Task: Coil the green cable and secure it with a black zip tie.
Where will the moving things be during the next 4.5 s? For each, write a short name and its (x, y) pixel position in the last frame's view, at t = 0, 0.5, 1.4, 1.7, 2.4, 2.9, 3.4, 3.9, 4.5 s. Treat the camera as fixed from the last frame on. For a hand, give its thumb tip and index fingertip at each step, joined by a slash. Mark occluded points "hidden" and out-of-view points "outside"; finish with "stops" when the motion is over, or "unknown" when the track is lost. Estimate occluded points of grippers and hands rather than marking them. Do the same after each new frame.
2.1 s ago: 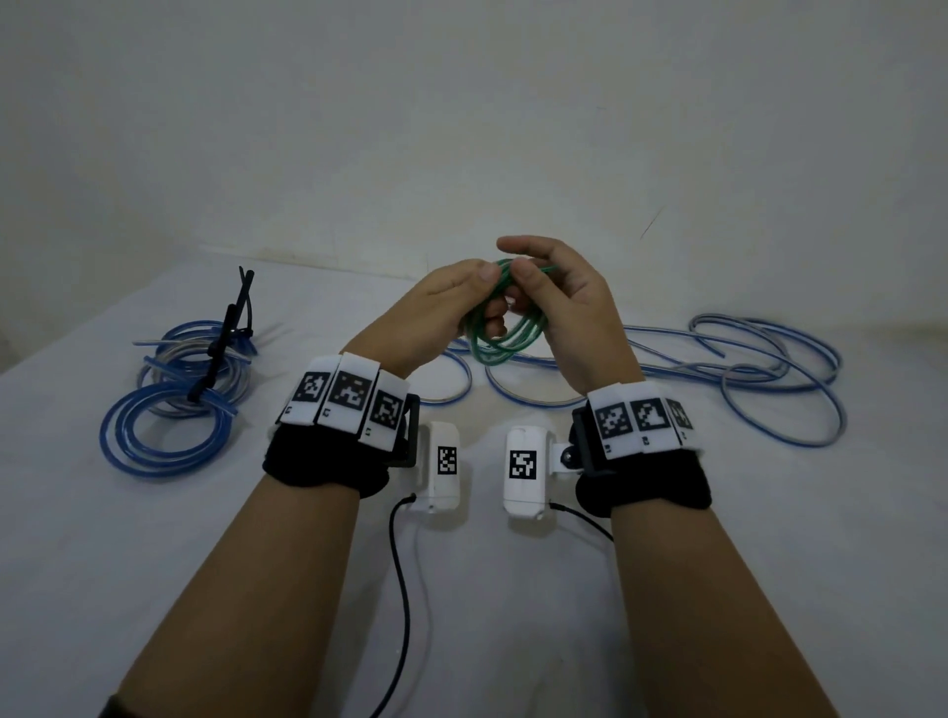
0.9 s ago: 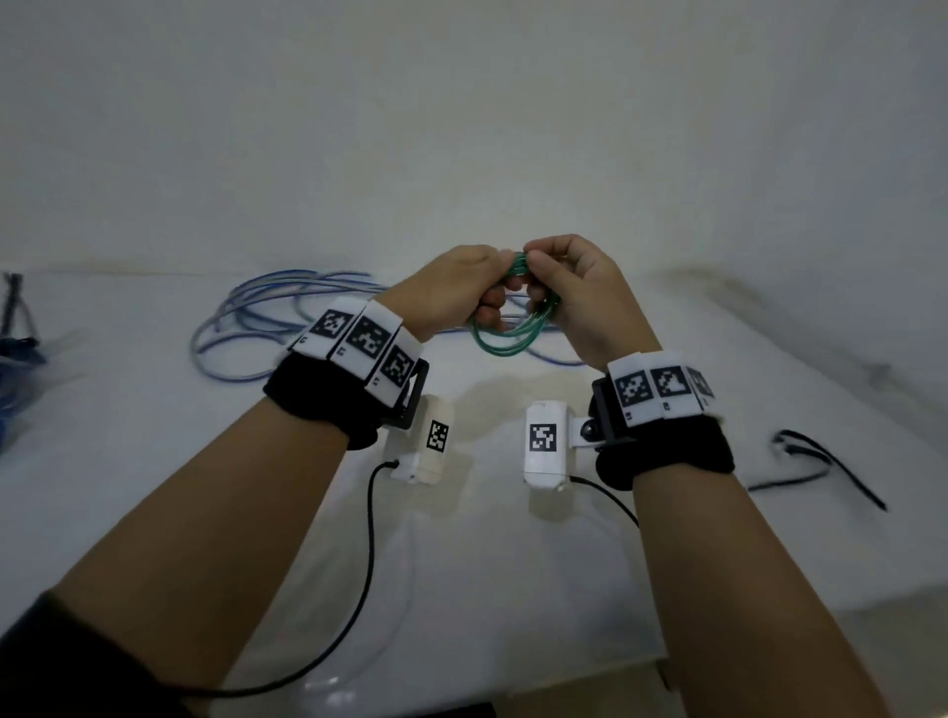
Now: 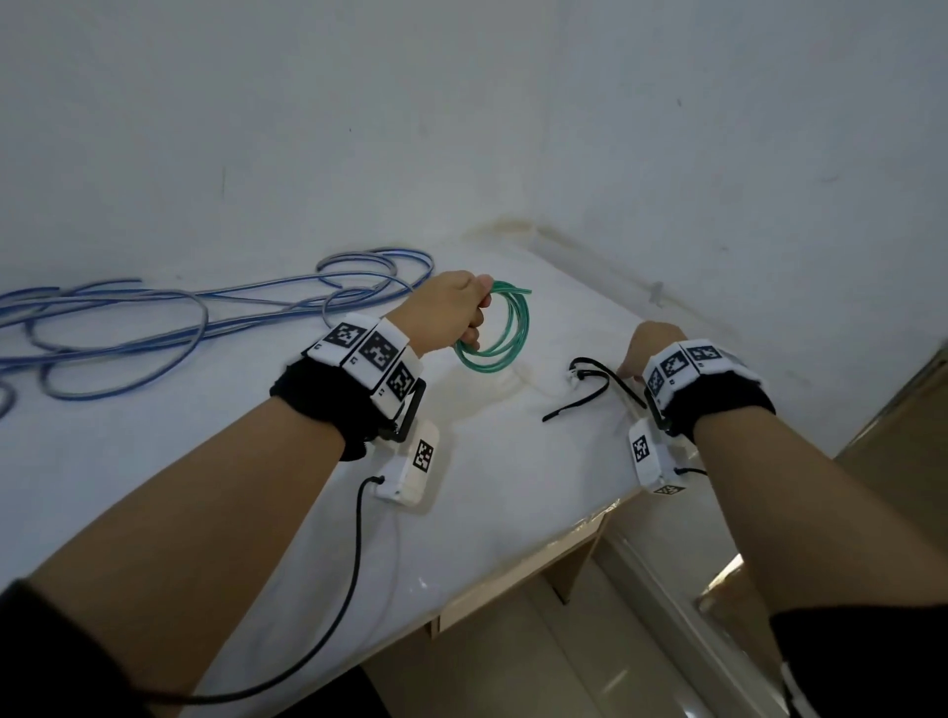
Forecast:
green cable coil: (496, 329) (485, 322) (397, 285) (214, 258) outside outside stops
black zip tie: (610, 375) (605, 370) (442, 241) (185, 189) outside outside outside outside outside
left hand: (489, 275)/(485, 303) (477, 267)/(475, 298) (371, 232)/(374, 263) (164, 210)/(177, 242) outside outside outside outside outside
right hand: (626, 372)/(639, 373) (613, 380)/(626, 373) (480, 268)/(468, 270) (258, 214)/(256, 218) outside outside outside outside outside

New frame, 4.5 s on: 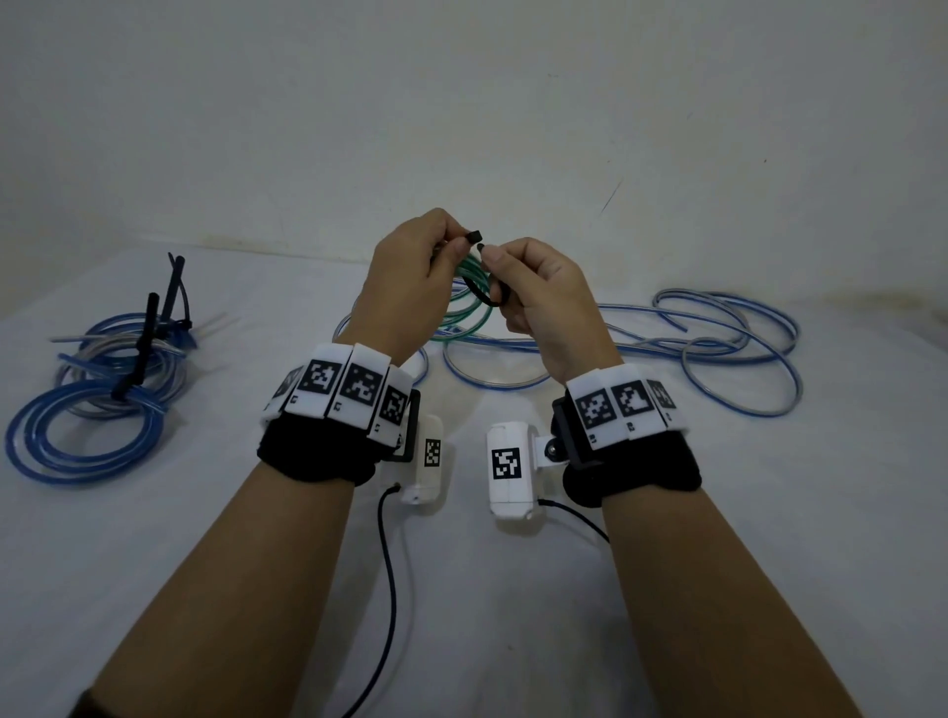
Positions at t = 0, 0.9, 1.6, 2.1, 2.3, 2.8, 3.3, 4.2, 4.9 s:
green cable coil: (465, 303) (471, 307) (471, 306) (474, 332) (476, 340) (467, 342) (462, 331) (408, 295) (457, 313)
black zip tie: (483, 284) (486, 288) (484, 281) (495, 303) (499, 302) (488, 284) (495, 258) (433, 232) (481, 222)
left hand: (459, 234)/(464, 249) (467, 238)/(474, 247) (468, 243)/(470, 252) (485, 271)/(489, 285) (490, 274)/(493, 288) (481, 261)/(482, 284) (477, 257)/(481, 272) (416, 210)/(421, 228) (460, 243)/(463, 254)
right hand: (488, 252)/(491, 272) (499, 251)/(494, 273) (496, 246)/(493, 266) (502, 266)/(497, 262) (510, 263)/(516, 273) (504, 251)/(482, 268) (495, 246)/(490, 261) (442, 211)/(424, 236) (472, 237)/(467, 251)

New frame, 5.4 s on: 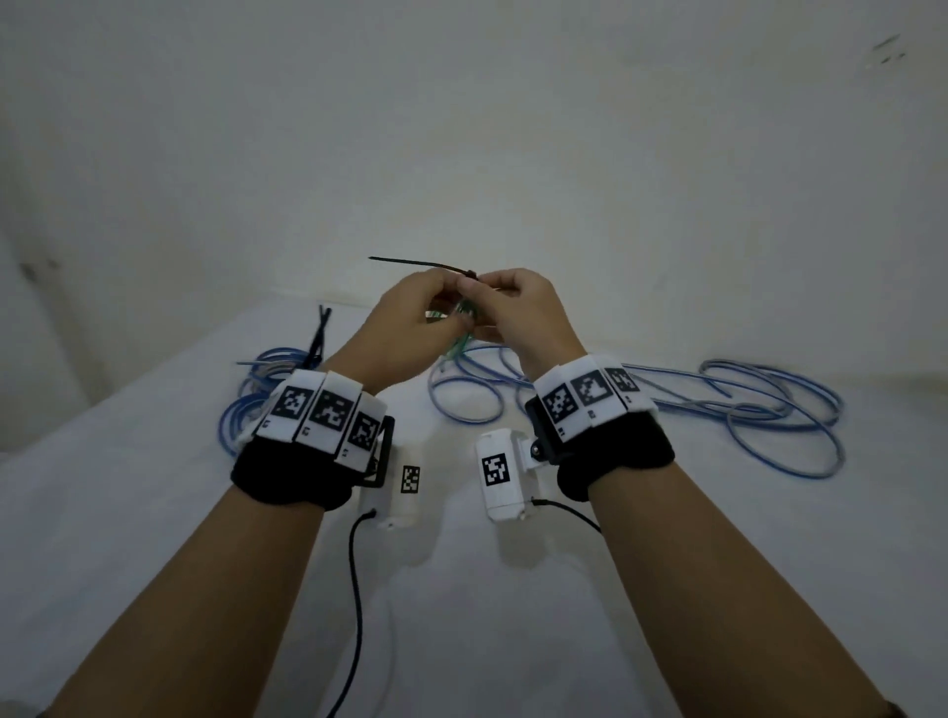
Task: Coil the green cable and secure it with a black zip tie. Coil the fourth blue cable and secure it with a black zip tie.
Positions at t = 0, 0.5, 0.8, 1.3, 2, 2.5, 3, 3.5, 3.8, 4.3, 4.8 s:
green cable coil: (461, 329) (239, 385) (220, 444) (249, 422) stops
black zip tie: (437, 266) (260, 325) (274, 390) (285, 396) hidden hidden hidden hidden hidden hidden hidden
gray-blue cable: (686, 383) (686, 383) (686, 383) (686, 383) (686, 383) (686, 383) (686, 383) (686, 383) (686, 383) (646, 364) (653, 343)
blue cable: (467, 392) (467, 392) (467, 392) (467, 392) (467, 392) (512, 366) (584, 261) (578, 302) (557, 337) (529, 366) (550, 393)
left hand: (465, 309)/(476, 286) (238, 353)/(246, 350) (218, 406)/(225, 403) (297, 243)/(306, 255) (504, 389)/(483, 382) (487, 387)/(479, 392) (538, 254)/(551, 253) (554, 253)/(562, 276) (545, 301)/(548, 315) (545, 374)/(531, 371) (571, 331)/(561, 332)
right hand: (462, 280)/(476, 287) (279, 357)/(288, 353) (264, 424)/(269, 419) (377, 371)/(371, 379) (595, 428)/(588, 412) (623, 393)/(622, 394) (582, 308)/(606, 268) (565, 332)/(563, 342) (619, 367)/(616, 373) (638, 362)/(626, 356) (636, 373)/(634, 377)

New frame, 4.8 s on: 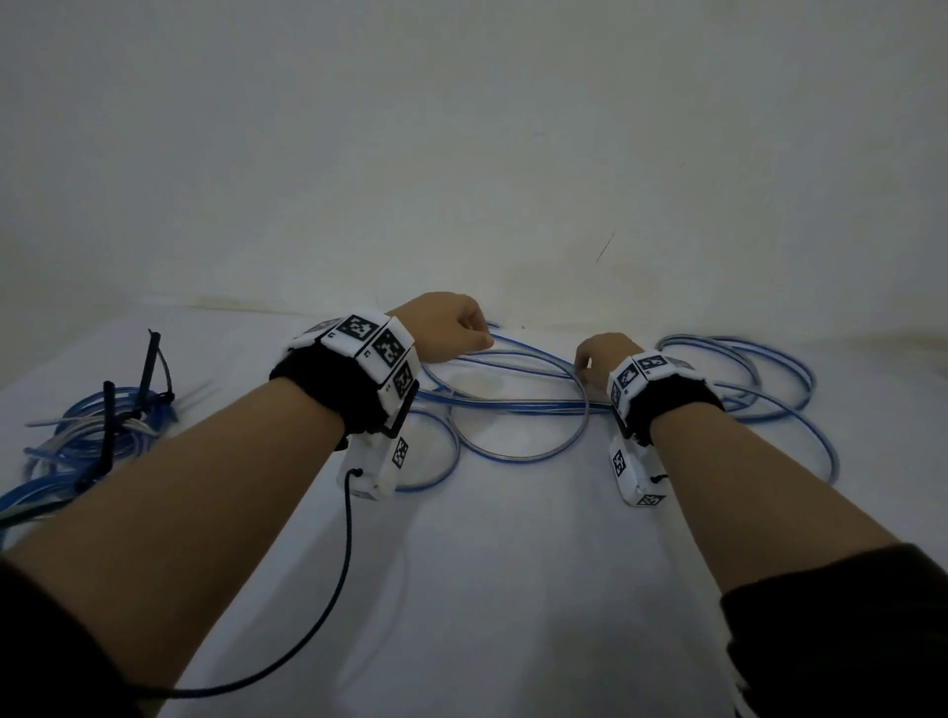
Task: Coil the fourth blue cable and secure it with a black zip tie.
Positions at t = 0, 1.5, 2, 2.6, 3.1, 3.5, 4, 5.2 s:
left hand: (491, 336)/(481, 337) (522, 175)/(535, 213) (402, 291)/(391, 326) (329, 243)/(322, 261) (273, 184)/(281, 213) (293, 244)/(294, 265) (285, 181)/(311, 199) (289, 170)/(298, 175)
right hand: (583, 369)/(583, 373) (576, 223)/(575, 211) (602, 220)/(604, 239) (545, 289)/(549, 309) (507, 274)/(511, 295) (506, 293)/(514, 312) (536, 324)/(526, 325) (499, 319)/(481, 333)

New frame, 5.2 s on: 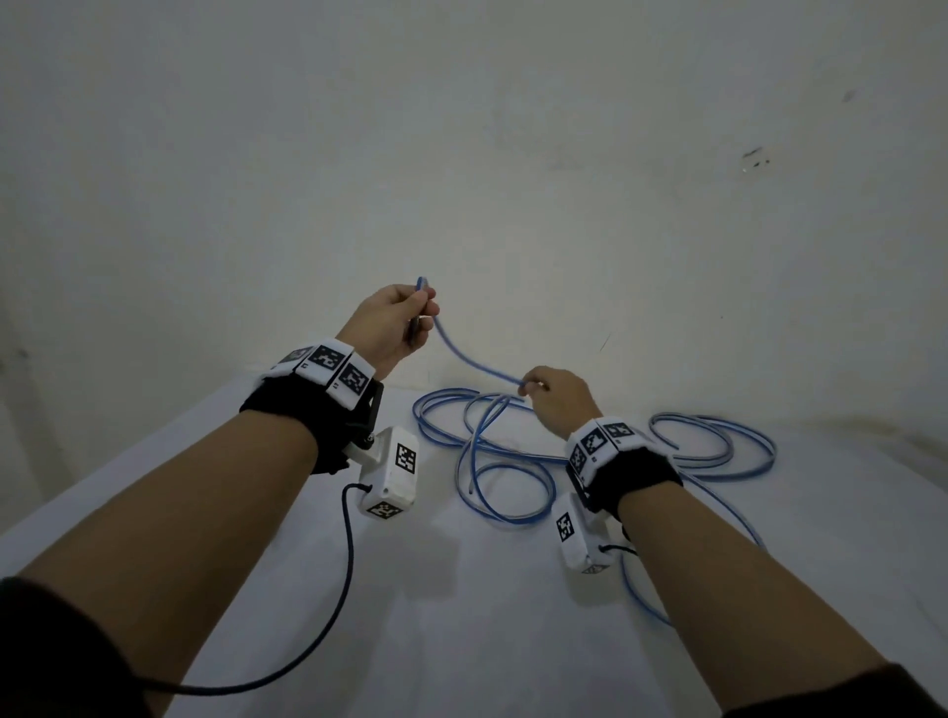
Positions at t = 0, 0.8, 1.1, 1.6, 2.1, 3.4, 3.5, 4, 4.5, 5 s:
gray-blue cable: (462, 355) (482, 360) (452, 354) (395, 340) (416, 339) (377, 335) (379, 332) (368, 320) (378, 330) (349, 309)
left hand: (423, 291)/(431, 294) (475, 342)/(467, 375) (438, 326)/(430, 354) (365, 315)/(368, 342) (398, 309)/(382, 337) (356, 311)/(348, 333) (356, 305)/(351, 326) (337, 300)/(339, 314) (355, 308)/(353, 324) (305, 293)/(315, 300)
right hand: (532, 382)/(519, 392) (497, 355)/(495, 357) (480, 344)/(477, 361) (448, 361)/(457, 363) (478, 352)/(485, 360) (451, 355)/(459, 363) (451, 354)/(461, 362) (448, 363)/(457, 370) (458, 375)/(470, 383) (468, 358)/(475, 363)

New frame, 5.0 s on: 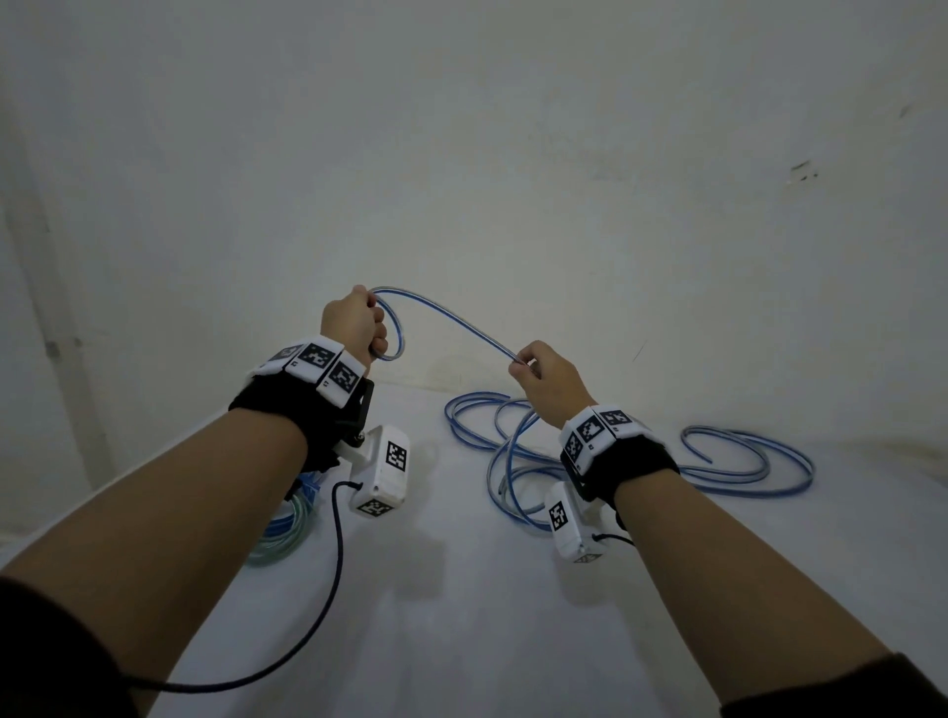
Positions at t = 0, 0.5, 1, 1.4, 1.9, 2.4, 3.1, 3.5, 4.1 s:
gray-blue cable: (400, 311) (443, 337) (480, 387) (473, 401) (467, 349) (419, 313) (476, 372) (455, 399) (455, 363)
left hand: (359, 294)/(370, 301) (441, 301)/(450, 315) (474, 369)/(473, 390) (480, 360)/(470, 387) (433, 310)/(437, 332) (388, 288)/(403, 297) (464, 371)/(454, 394) (455, 355)/(455, 382) (442, 307)/(438, 345)
right hand: (511, 362)/(518, 368) (477, 391)/(469, 408) (484, 380)/(492, 382) (492, 359)/(503, 386) (511, 368)/(517, 372) (512, 397)/(501, 398) (488, 388)/(459, 388) (470, 355)/(488, 361) (479, 349)/(470, 359)

